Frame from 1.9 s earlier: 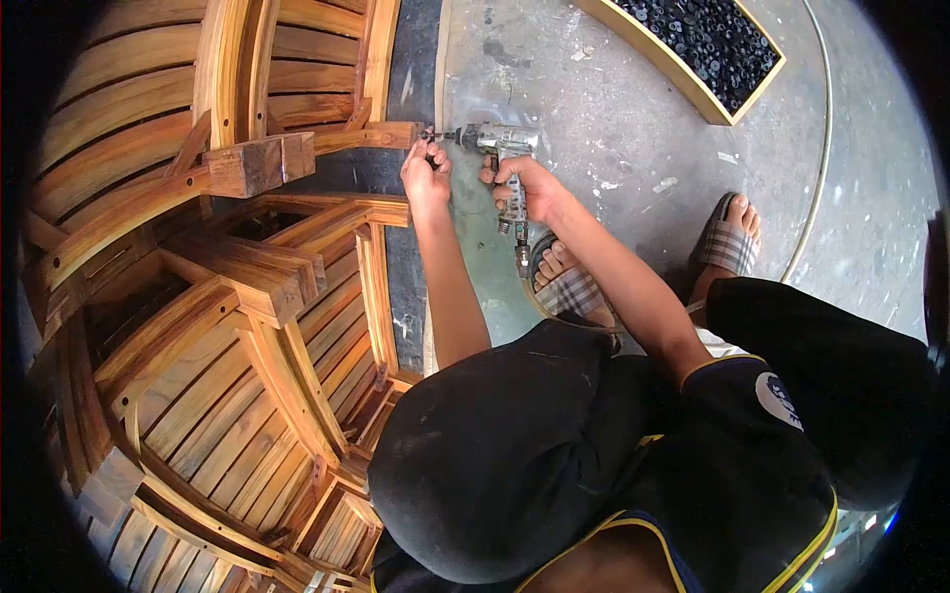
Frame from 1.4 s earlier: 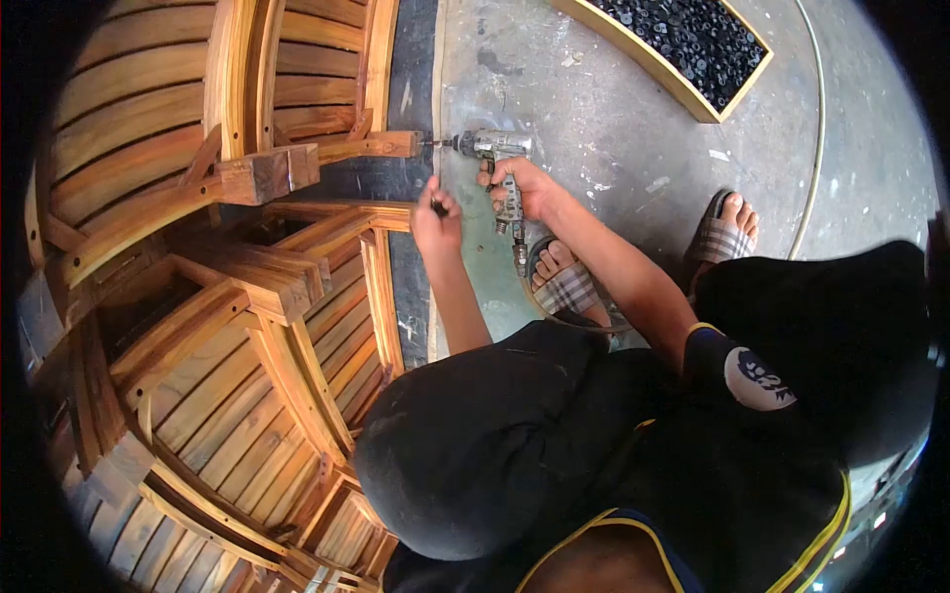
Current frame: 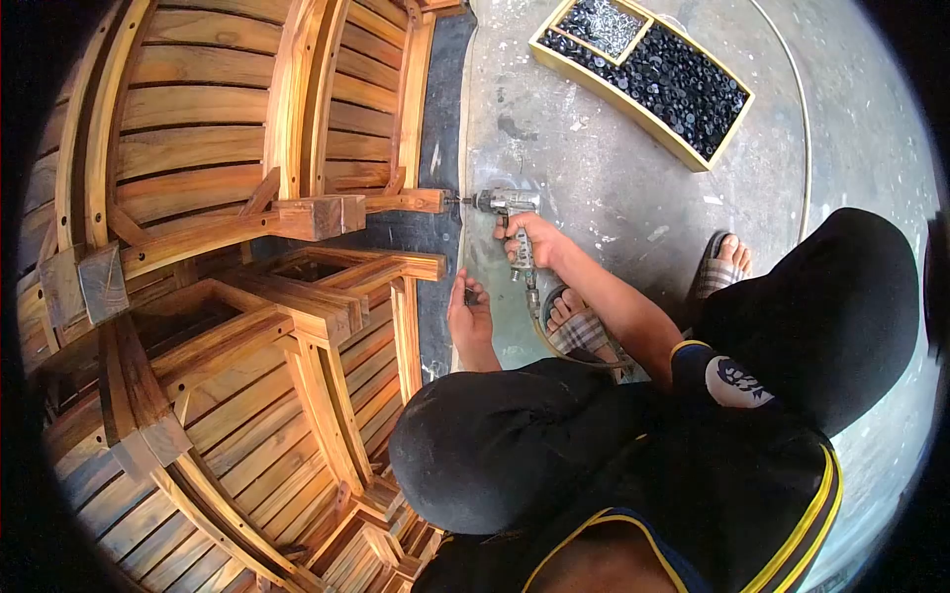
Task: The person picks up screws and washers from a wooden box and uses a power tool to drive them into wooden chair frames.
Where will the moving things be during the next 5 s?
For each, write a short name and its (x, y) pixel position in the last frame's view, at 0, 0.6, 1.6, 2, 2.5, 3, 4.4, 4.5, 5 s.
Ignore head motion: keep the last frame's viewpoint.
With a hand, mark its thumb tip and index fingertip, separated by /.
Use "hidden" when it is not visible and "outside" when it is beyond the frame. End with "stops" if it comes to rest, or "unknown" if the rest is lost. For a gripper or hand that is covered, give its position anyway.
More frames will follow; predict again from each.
silver pneumatic screwdriver: (511, 205) (513, 205) (510, 213) (509, 207) (513, 205) (508, 209) (501, 215) (506, 211) (538, 183)
handful of screws and black washers: (472, 296) (467, 301) (438, 225) (432, 219) (436, 222) (430, 248) (417, 240) (424, 244) hidden
left hand: (455, 278)/(462, 269) (444, 281)/(458, 277) (419, 201)/(435, 205) (414, 192)/(432, 191) (413, 198)/(432, 194) (410, 235)/(422, 227) (409, 228)/(415, 214) (416, 233)/(421, 218) (450, 166)/(460, 175)
right hand: (508, 233)/(502, 224) (509, 235)/(504, 225) (515, 258)/(504, 243) (513, 254)/(499, 239) (515, 252)/(503, 234) (514, 256)/(498, 238) (510, 264)/(497, 248) (514, 259)/(501, 243) (540, 232)/(527, 212)

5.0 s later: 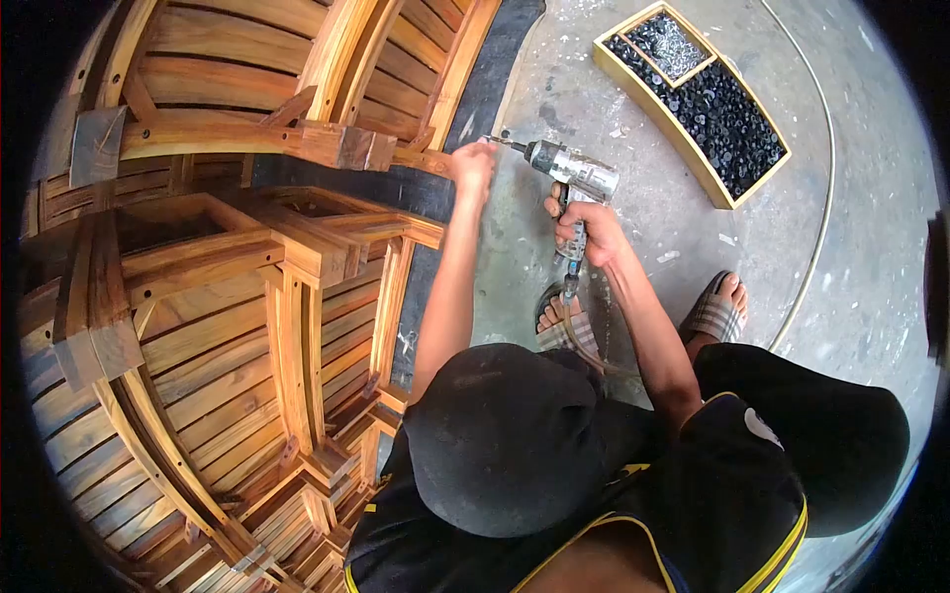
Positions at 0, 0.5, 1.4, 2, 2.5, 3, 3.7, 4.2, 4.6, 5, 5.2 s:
silver pneumatic screwdriver: (576, 173) (609, 166) (550, 186) (540, 193) (534, 193) (510, 192) (500, 188) stops
handful of screws and black washers: hidden hidden (447, 176) (439, 192) (429, 200) hidden hidden hidden hidden hidden hidden
left hand: (484, 137)/(491, 150) (516, 134)/(499, 128) (427, 151)/(448, 150) (419, 160)/(437, 160) (403, 164)/(425, 161) (399, 156)/(410, 138) (396, 155)/(408, 146) (394, 158)/(407, 149) (393, 159)/(403, 146) (394, 159)/(404, 147) (399, 180)/(408, 163)
right hand: (566, 222)/(557, 199) (593, 212)/(588, 188) (545, 237)/(535, 217) (538, 247)/(525, 226) (535, 251)/(520, 222) (506, 233)/(499, 208) (494, 226)/(489, 201) stops

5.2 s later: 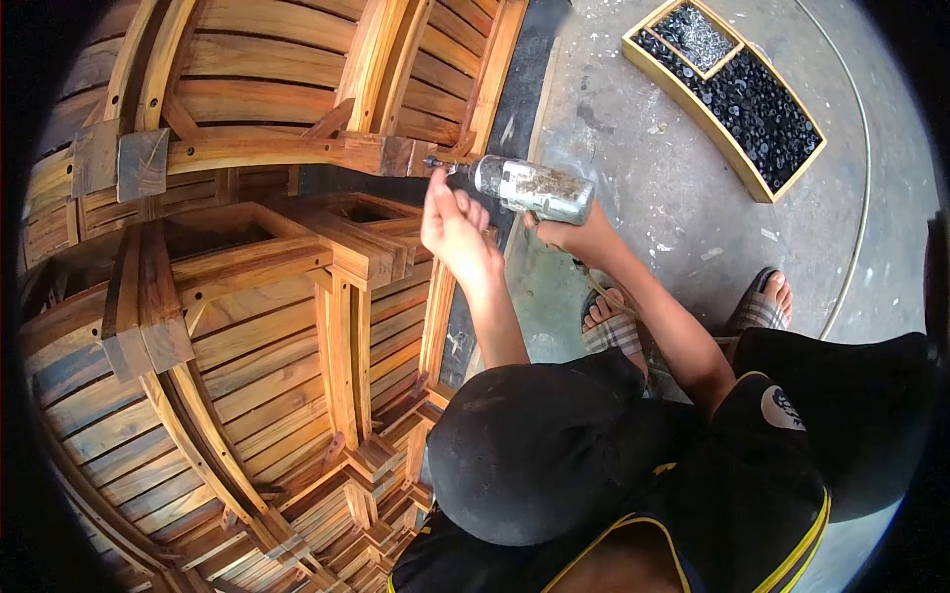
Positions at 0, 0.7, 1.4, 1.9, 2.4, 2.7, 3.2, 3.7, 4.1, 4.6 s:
silver pneumatic screwdriver: (537, 190) (531, 189) (527, 190) (526, 190) (531, 196) (536, 220) (542, 215) (548, 214) (557, 205) (561, 202)
handful of screws and black washers: hidden (505, 302) (490, 298) (490, 295) (474, 281) (429, 222) (433, 216) (451, 223) (511, 276) (494, 267)
left hand: (440, 185)/(448, 169) (487, 270)/(512, 268) (466, 277)/(484, 271) (468, 274)/(487, 269) (452, 258)/(470, 256) (394, 206)/(413, 202) (398, 184)/(421, 187) (427, 199)/(440, 184) (497, 259)/(508, 247) (559, 307)/(565, 295)
right hand: (534, 228)/(526, 207) (530, 222)/(525, 203) (524, 224)/(519, 203) (521, 221)/(517, 203) (530, 228)/(526, 210) (545, 261)/(535, 231) (548, 260)/(548, 212) (549, 254)/(552, 209) (555, 251)/(557, 221) (560, 242)/(558, 221)

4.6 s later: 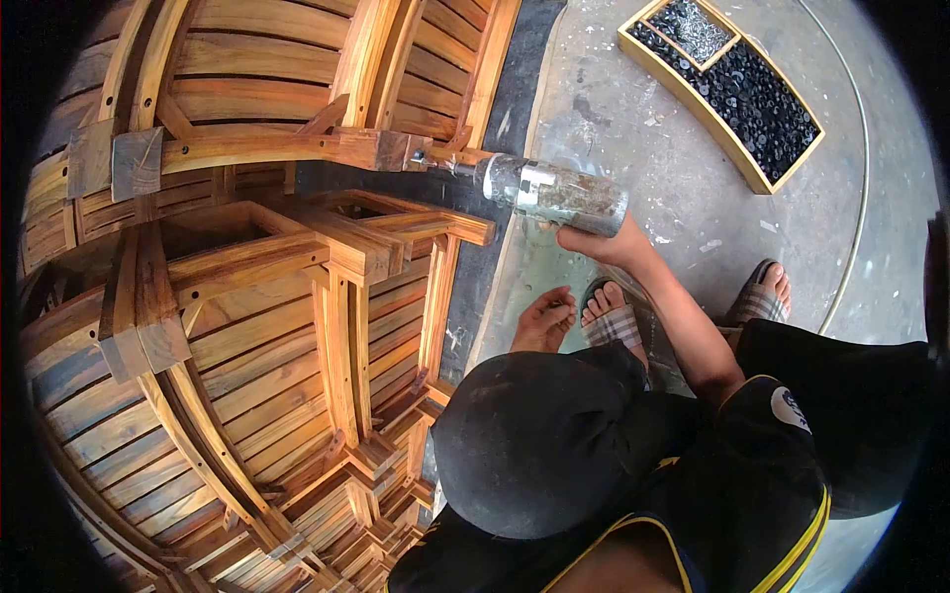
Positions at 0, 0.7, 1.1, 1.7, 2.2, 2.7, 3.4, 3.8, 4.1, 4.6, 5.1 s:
silver pneumatic screwdriver: (558, 194) (557, 200) (555, 208) (560, 203) (554, 209) (547, 213) (544, 211) (527, 188) (523, 184) (517, 185) (513, 185)
handful of screws and black washers: (492, 261) (465, 247) (436, 221) (437, 219) (412, 216) (412, 217) (412, 219) (424, 193) (423, 198) (418, 204) (416, 206)
left hand: (558, 300)/(564, 289) (450, 239)/(468, 214) (414, 205)/(428, 184) (415, 203)/(430, 187) (382, 201)/(403, 179) (381, 195)/(411, 190) (392, 179)/(417, 174) (402, 161)/(416, 141) (402, 167)/(409, 154) (401, 172)/(406, 158) (397, 175)/(402, 160)
right hand: (558, 235)/(556, 213) (556, 244)/(545, 215) (559, 247)/(544, 224) (560, 245)/(550, 213) (561, 253)/(553, 219) (559, 257)/(561, 207) (548, 258)/(554, 208) (530, 237)/(535, 195) (521, 230)/(522, 194) (519, 224)/(521, 195) (518, 222)/(512, 204)

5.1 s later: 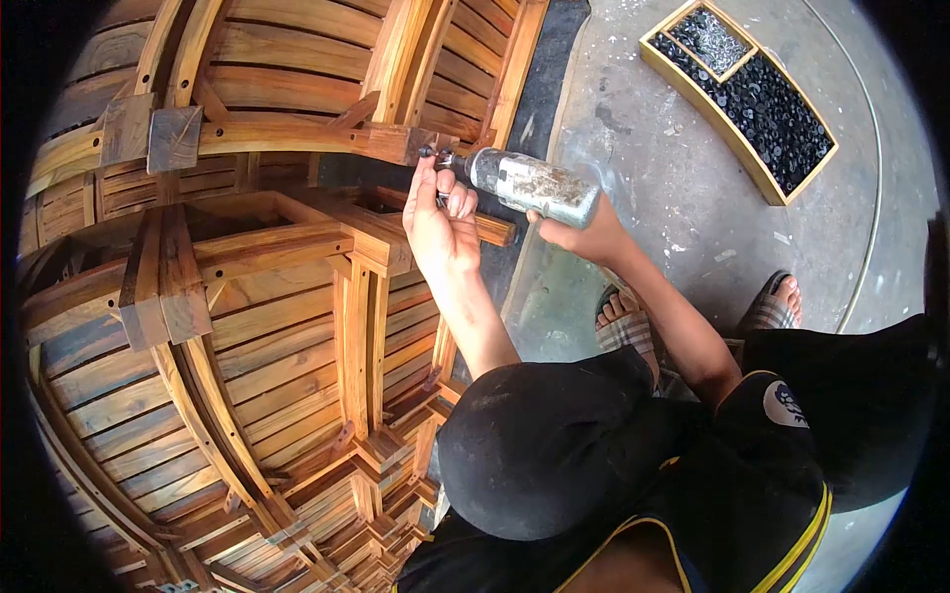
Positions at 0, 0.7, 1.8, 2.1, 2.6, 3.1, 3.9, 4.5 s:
handful of screws and black washers: (442, 200) (443, 201) (472, 242) (517, 286) (523, 286) (522, 287) (514, 291) (464, 252)
left hand: (425, 169)/(431, 156) (427, 169)/(433, 155) (460, 212)/(471, 191) (511, 267)/(524, 251) (514, 260)/(528, 248) (512, 262)/(527, 250) (497, 264)/(510, 259) (432, 232)/(453, 227)
right hand: (540, 221)/(534, 203) (536, 223)/(534, 202) (537, 226)/(539, 189) (538, 220)/(551, 178) (535, 217)/(544, 182) (534, 219)/(540, 181) (529, 212)/(523, 193) (554, 239)/(542, 207)

